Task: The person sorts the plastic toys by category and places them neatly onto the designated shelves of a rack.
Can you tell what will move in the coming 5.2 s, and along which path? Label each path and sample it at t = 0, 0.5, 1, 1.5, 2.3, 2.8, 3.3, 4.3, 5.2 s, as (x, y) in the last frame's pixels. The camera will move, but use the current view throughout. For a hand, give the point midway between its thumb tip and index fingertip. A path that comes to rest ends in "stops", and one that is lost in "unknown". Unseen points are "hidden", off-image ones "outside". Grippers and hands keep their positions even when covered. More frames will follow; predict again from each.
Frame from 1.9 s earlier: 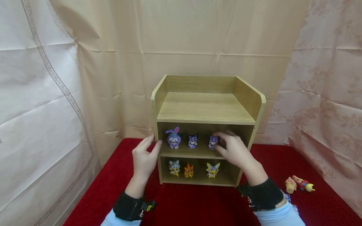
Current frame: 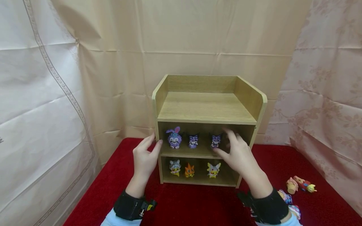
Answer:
blue Stitch ice cream cone toy: (284, 196) (284, 196) (284, 196) (284, 196) (284, 196) (284, 196) (279, 196) (276, 194) (275, 185)
right hand: (219, 139) (230, 149) (255, 152) (271, 160) (276, 179) (276, 188) (275, 192) (275, 193) (273, 186)

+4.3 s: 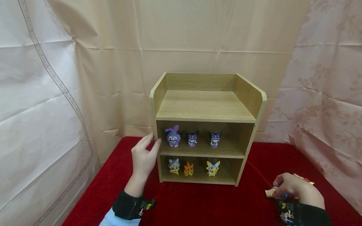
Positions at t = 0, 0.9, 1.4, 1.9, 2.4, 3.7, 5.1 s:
blue Stitch ice cream cone toy: (275, 193) (274, 184) (273, 174) (271, 164) (270, 160) (255, 155) (209, 153)
right hand: (274, 191) (272, 184) (271, 171) (269, 161) (266, 157) (255, 155) (209, 151)

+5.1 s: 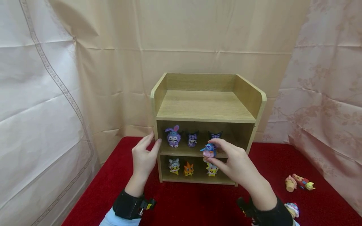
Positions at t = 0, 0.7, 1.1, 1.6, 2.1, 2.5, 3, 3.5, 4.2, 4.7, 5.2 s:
blue Stitch ice cream cone toy: (209, 153) (198, 131) (196, 120) (189, 107) (182, 98) (178, 96) (173, 99) stops
right hand: (209, 151) (201, 130) (197, 118) (189, 105) (181, 94) (176, 92) (171, 95) stops

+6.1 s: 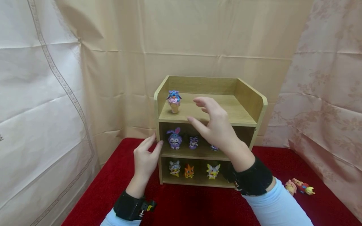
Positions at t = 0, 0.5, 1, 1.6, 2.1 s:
right hand: (192, 110) (216, 125) (244, 135) (275, 145) (289, 151)

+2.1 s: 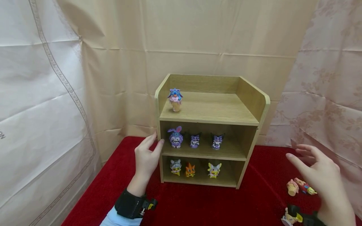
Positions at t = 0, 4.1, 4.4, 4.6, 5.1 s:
pink ice cream cone toy: (292, 188) hidden hidden (281, 170) (274, 162)

